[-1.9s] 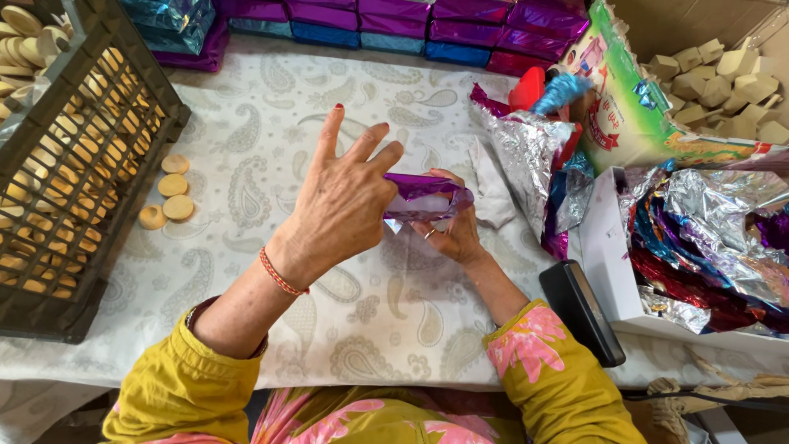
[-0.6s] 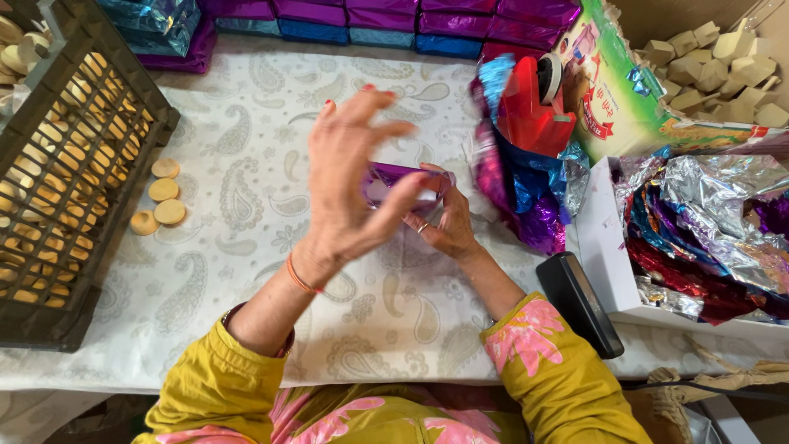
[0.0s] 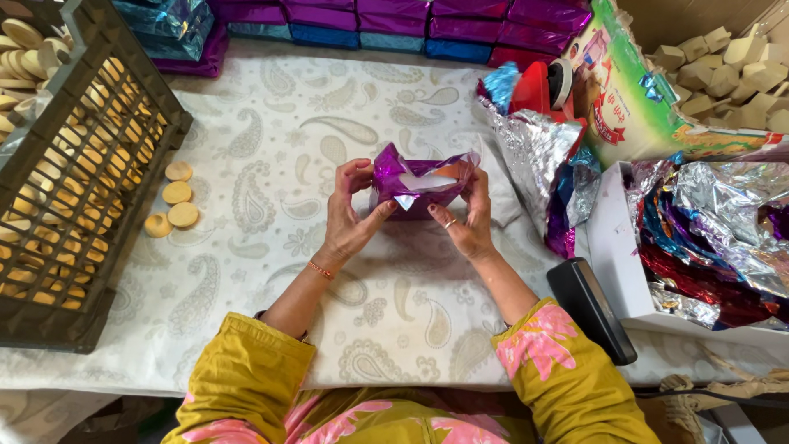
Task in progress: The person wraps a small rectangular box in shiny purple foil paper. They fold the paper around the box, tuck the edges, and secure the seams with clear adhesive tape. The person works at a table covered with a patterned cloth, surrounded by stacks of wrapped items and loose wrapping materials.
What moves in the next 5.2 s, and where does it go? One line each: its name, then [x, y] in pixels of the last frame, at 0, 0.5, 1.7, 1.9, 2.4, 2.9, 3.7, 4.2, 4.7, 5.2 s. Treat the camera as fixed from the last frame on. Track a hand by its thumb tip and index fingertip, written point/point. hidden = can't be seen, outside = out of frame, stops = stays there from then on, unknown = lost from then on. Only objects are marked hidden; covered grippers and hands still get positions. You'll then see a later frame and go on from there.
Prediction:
left hand: [397, 203]/[366, 159] [400, 213]/[373, 182] [403, 216]/[388, 198] [403, 216]/[391, 199] [405, 213]/[395, 205] [406, 209]/[387, 172] [404, 204]/[383, 173] [405, 210]/[397, 201] [405, 212]/[405, 201] [406, 208]/[398, 194]
right hand: [427, 207]/[453, 169] [430, 216]/[463, 172] [437, 212]/[444, 178] [437, 211]/[440, 184] [436, 205]/[436, 195] [431, 210]/[457, 179] [459, 207]/[474, 185] [449, 204]/[440, 191] [439, 201]/[438, 195] [429, 204]/[437, 195]

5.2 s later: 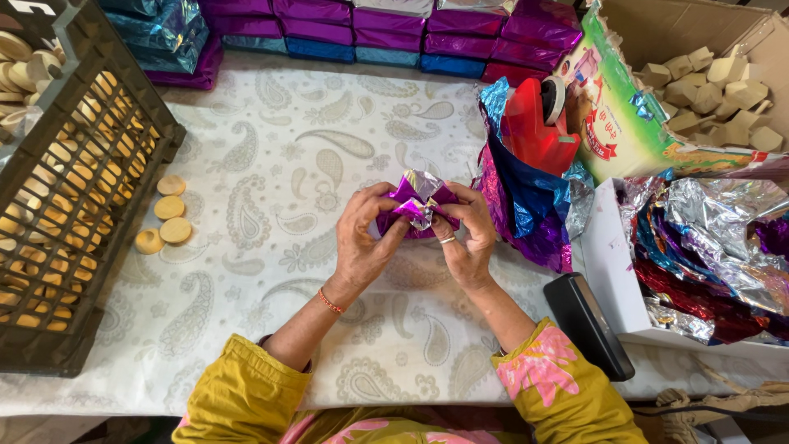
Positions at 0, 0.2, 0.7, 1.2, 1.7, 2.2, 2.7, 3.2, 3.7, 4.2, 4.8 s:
left hand: [406, 222]/[398, 208] [407, 215]/[386, 195] [405, 220]/[400, 188] [398, 224]/[410, 218] [388, 229]/[408, 232] [389, 229]/[407, 231] [396, 236]/[401, 224] [396, 215]/[401, 196] [397, 207]/[399, 206] [402, 216]/[400, 205] [398, 209]/[403, 208]
right hand: [429, 219]/[437, 208] [432, 217]/[440, 203] [432, 219]/[450, 181] [441, 220]/[448, 218] [448, 222]/[443, 223] [429, 224]/[441, 210] [432, 215]/[438, 193] [434, 216]/[438, 192] [445, 207]/[446, 204] stops

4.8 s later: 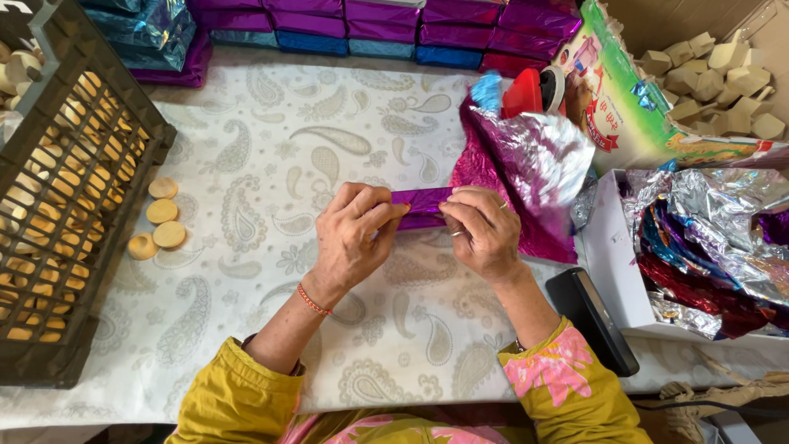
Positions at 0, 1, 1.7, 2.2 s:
right hand: [445, 208]/[446, 206] [445, 223]/[439, 207] [459, 207]/[467, 185] [433, 212]/[433, 190]

